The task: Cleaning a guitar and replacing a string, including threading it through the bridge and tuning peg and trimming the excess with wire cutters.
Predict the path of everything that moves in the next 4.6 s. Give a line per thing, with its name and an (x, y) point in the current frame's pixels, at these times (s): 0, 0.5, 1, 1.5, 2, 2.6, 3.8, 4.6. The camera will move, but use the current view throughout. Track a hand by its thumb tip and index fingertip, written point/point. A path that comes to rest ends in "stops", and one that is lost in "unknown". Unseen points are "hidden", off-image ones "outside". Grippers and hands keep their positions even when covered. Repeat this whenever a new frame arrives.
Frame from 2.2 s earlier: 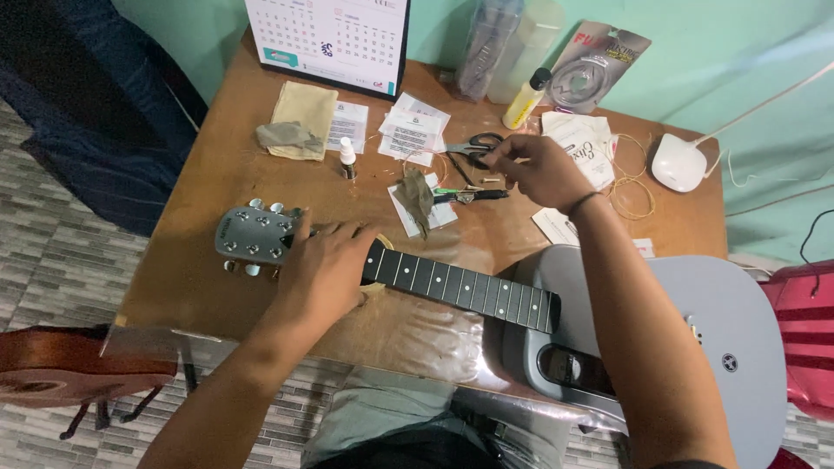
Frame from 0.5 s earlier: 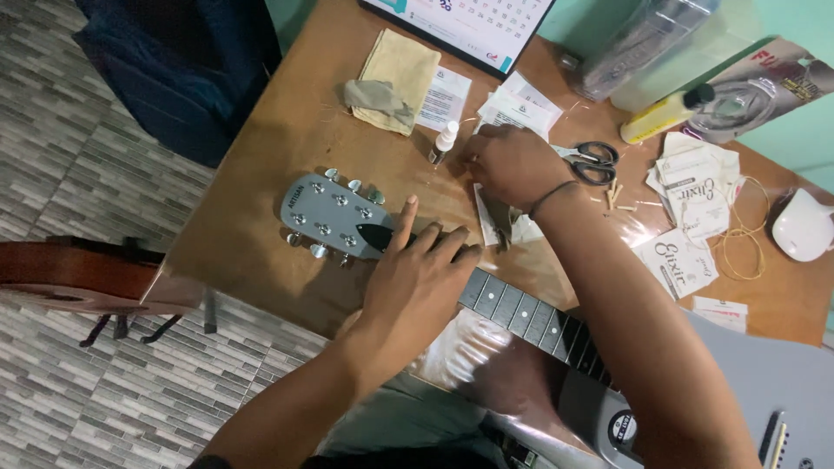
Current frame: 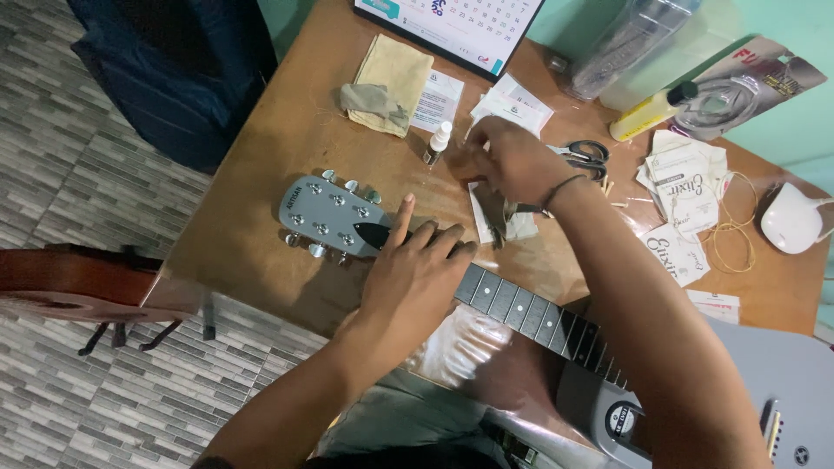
thin steel guitar string: hidden (562, 137) (649, 403) outside outside (605, 453) (594, 449) outside
left hand: (448, 296)/(465, 246) (446, 288)/(470, 250) (635, 390)/(620, 402) outside outside (587, 437)/(580, 465) (586, 430)/(556, 455) (590, 436)/(577, 459)
right hand: (471, 160)/(475, 148) (560, 118)/(562, 125) (697, 362)/(675, 354) outside outside outside outside outside

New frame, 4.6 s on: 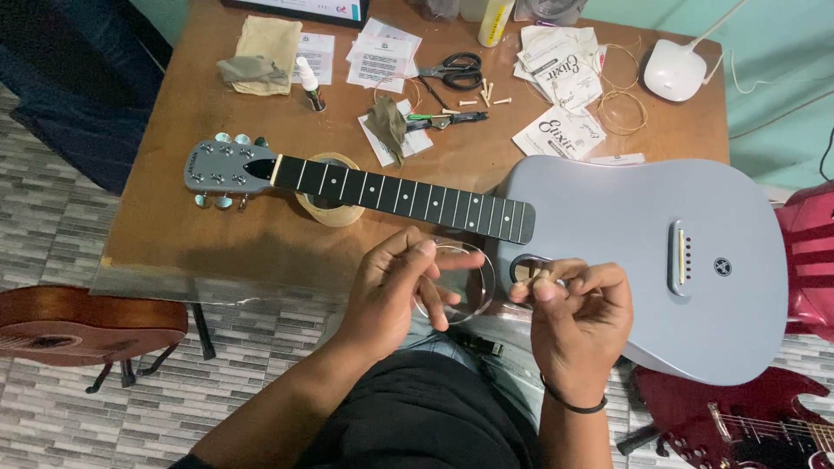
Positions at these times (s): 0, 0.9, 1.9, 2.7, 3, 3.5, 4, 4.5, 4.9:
thin steel guitar string: (463, 276) (474, 275) (454, 244) (447, 253) (456, 246) (467, 253) (492, 265) (494, 277) (507, 272)
left hand: (430, 245)/(433, 273) (432, 250)/(434, 275) (409, 278)/(425, 201) (467, 308)/(439, 195) (464, 289)/(436, 179) (453, 287)/(443, 186) (460, 299)/(468, 209) (493, 269)/(476, 274) (497, 284)/(494, 296)
right hand: (544, 286)/(577, 293) (547, 282)/(574, 298) (584, 283)/(616, 299) (581, 298)/(612, 313) (524, 300)/(544, 310) (493, 288)/(516, 284) (507, 284)/(521, 271) (502, 278)/(502, 255) (529, 281)/(558, 290)

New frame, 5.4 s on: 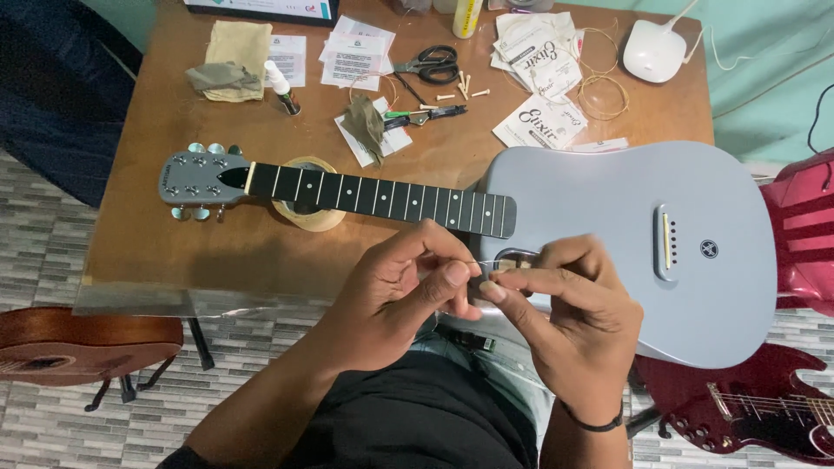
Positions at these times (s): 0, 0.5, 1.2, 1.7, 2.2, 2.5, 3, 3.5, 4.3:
thin steel guitar string: (482, 263) (474, 269) (470, 251) (470, 269) (469, 263) (466, 261) (476, 255) (475, 254) (469, 258)
left hand: (460, 274)/(472, 277) (459, 266)/(458, 282) (452, 260)/(451, 281) (448, 246)/(458, 261) (441, 253)/(436, 271) (433, 249)/(433, 270) (444, 264)/(445, 270) (455, 261)/(442, 273) (434, 240)/(435, 251)
right hand: (490, 287)/(500, 284) (485, 306)/(491, 305) (502, 278)/(508, 275) (485, 281)/(502, 285) (506, 281)/(505, 281) (508, 296)/(510, 304) (525, 282)/(527, 280) (520, 274)/(526, 280) (483, 299)/(510, 292)

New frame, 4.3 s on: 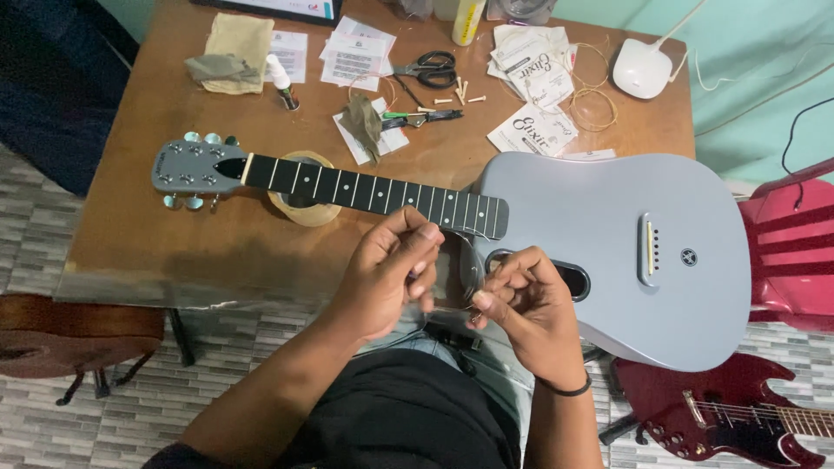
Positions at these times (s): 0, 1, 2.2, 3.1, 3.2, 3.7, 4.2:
thin steel guitar string: (467, 254) (468, 294) (393, 271) (229, 274) (252, 267) (478, 209) (460, 168)
left hand: (433, 235)/(434, 247) (416, 247)/(421, 222) (279, 234)/(297, 265) (230, 281)/(259, 317) (248, 274)/(277, 310) (225, 117)/(287, 121) (244, 101)/(283, 115)
right hand: (478, 295)/(504, 289) (563, 289)/(566, 282) (421, 280)/(438, 245) (371, 452)/(375, 392) (388, 430)/(382, 415) (695, 265)/(696, 258) (690, 214)/(689, 219)

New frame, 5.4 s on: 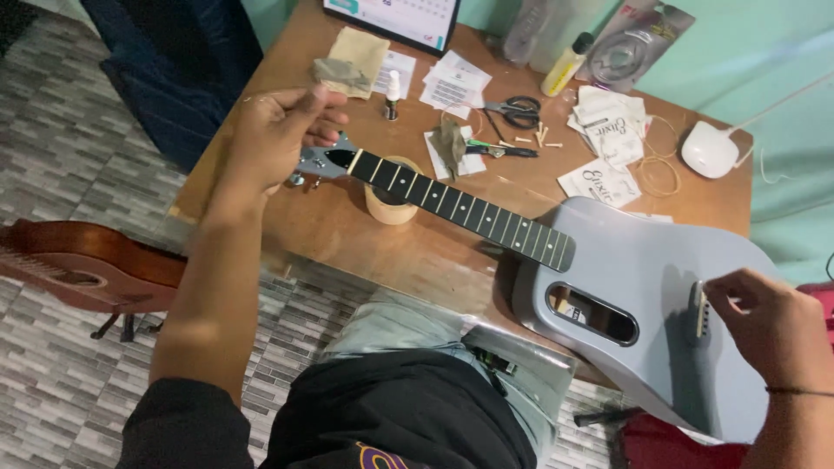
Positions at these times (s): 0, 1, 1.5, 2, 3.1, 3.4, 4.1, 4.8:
thin steel guitar string: (508, 202) (494, 219) (478, 206) (415, 179) (417, 250) (466, 295) (491, 238) (366, 126)
left hand: (322, 87)/(341, 99) (302, 118)/(296, 134) (290, 123)/(288, 139) (287, 117)/(276, 139) (369, 258)/(393, 253) (425, 283)/(437, 286) (476, 223)/(472, 235) (300, 92)/(304, 106)
right hand: (708, 292)/(708, 294) (708, 292)/(709, 294) (687, 284)/(690, 287) (550, 235)/(552, 226) (452, 252)/(455, 253) (492, 304)/(501, 294) (508, 248)/(512, 250) (442, 160)/(440, 167)

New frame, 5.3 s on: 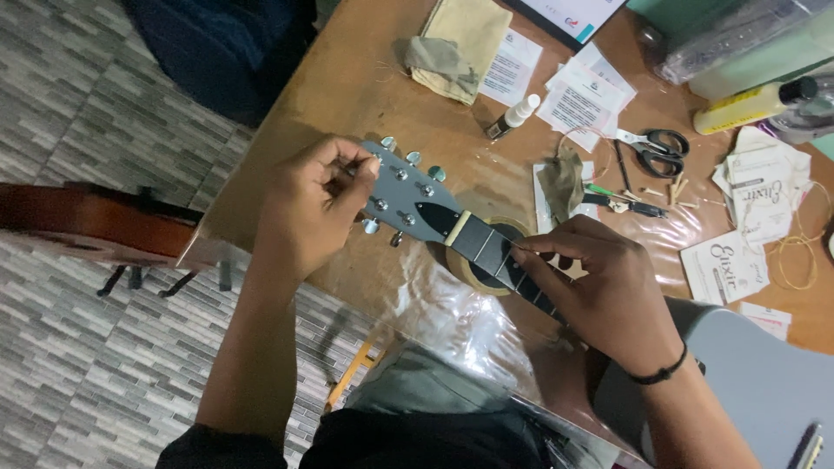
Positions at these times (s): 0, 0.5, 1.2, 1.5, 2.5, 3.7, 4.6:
thin steel guitar string: (446, 206) (404, 183) (405, 182) (403, 179) (404, 178) (387, 182) (356, 176)
black string winder with cutter: (628, 205) (628, 205) (645, 214) (670, 206) (691, 207) (495, 197) (505, 179)
crumpled olive-brown cloth: (562, 182) (562, 182) (562, 182) (600, 201) (573, 230) stops
left hand: (373, 169)/(368, 172) (364, 168)/(365, 174) (366, 165)/(366, 168) (366, 165)/(366, 163) (368, 158)/(366, 162) (360, 172)/(361, 175) (339, 173)/(345, 174)
right hand: (523, 254)/(517, 249) (687, 200)/(690, 200) (668, 231)/(661, 199) (702, 232)/(702, 217) (783, 194)/(768, 187) (456, 170)/(462, 179) (454, 153)/(465, 172)

